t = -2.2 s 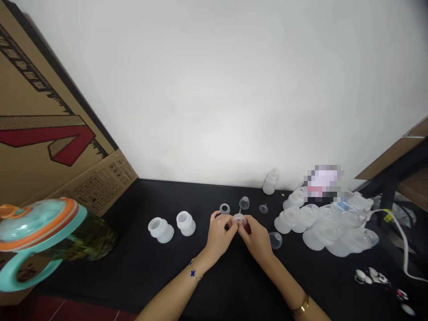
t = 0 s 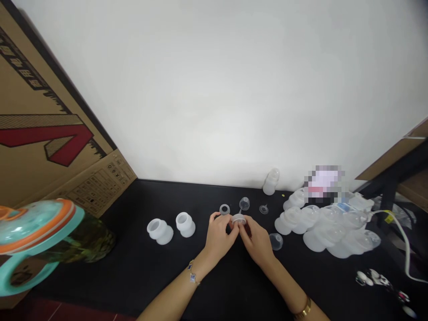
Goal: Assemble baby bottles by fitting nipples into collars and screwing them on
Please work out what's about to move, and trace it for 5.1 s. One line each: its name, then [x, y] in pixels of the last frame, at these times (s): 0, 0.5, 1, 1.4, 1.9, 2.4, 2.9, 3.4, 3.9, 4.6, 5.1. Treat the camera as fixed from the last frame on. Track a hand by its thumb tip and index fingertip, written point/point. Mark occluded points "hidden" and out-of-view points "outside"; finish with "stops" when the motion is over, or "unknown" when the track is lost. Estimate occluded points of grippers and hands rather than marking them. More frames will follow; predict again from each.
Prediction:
right hand: [240, 223]/[237, 223] [240, 224]/[238, 225] [240, 224]/[240, 226] [240, 224]/[240, 227] [240, 224]/[240, 228] [240, 224]/[240, 228] [239, 225]/[241, 228] [239, 224]/[241, 229] [238, 224]/[239, 226] [237, 225]/[237, 227] [239, 223]/[242, 233]

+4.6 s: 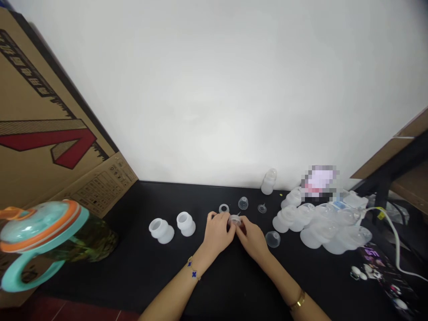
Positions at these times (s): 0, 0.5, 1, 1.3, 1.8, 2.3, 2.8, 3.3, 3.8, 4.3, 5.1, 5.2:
right hand: [236, 224]/[236, 226] [237, 222]/[241, 231] [238, 224]/[240, 232] [238, 224]/[240, 232] [237, 224]/[242, 232] [237, 224]/[242, 232] [237, 223]/[242, 232] [237, 223]/[241, 231] [237, 223]/[242, 231] [237, 222]/[240, 230] [240, 218]/[236, 215] [240, 218]/[236, 214]

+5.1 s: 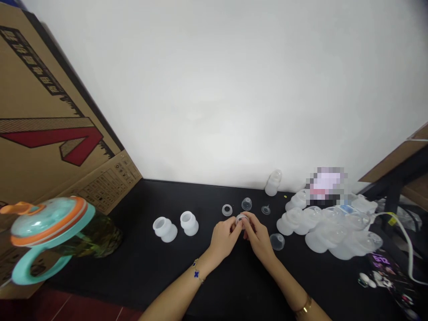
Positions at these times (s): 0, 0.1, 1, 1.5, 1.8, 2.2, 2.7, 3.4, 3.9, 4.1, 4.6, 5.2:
left hand: [242, 221]/[239, 232] [241, 219]/[240, 227] [240, 220]/[242, 221] stops

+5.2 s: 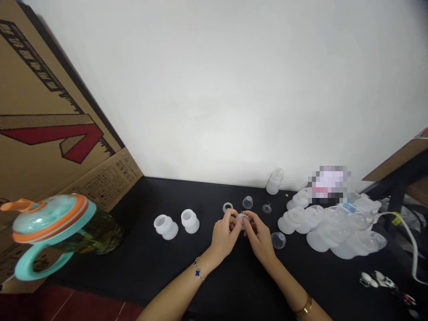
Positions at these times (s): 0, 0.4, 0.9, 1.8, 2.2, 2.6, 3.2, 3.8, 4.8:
right hand: [245, 220]/[242, 214] [245, 220]/[240, 217] [244, 221]/[240, 219] [244, 221]/[240, 220] [244, 222]/[241, 220] [244, 221]/[241, 218] [245, 222]/[241, 220] [245, 219]/[241, 217] [250, 214]/[248, 208]

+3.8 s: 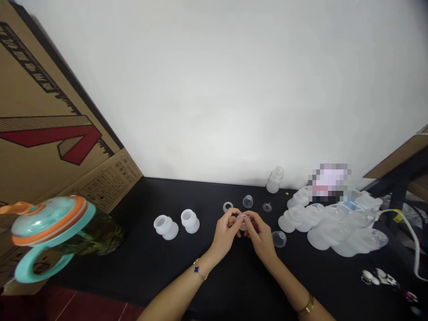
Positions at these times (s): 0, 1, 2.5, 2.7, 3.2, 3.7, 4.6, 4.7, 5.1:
right hand: [245, 218]/[241, 216] [250, 213]/[248, 207] [247, 217]/[245, 210] [246, 218]/[243, 211] [247, 218]/[243, 212] [247, 218]/[242, 214] [246, 220]/[243, 215] [246, 220]/[243, 216] [247, 219]/[245, 217]

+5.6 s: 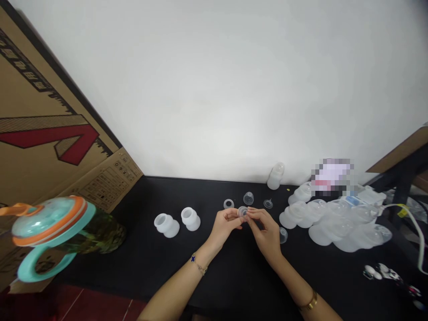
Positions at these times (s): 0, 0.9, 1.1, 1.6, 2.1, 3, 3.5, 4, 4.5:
right hand: [249, 216]/[246, 217] [247, 216]/[246, 207] stops

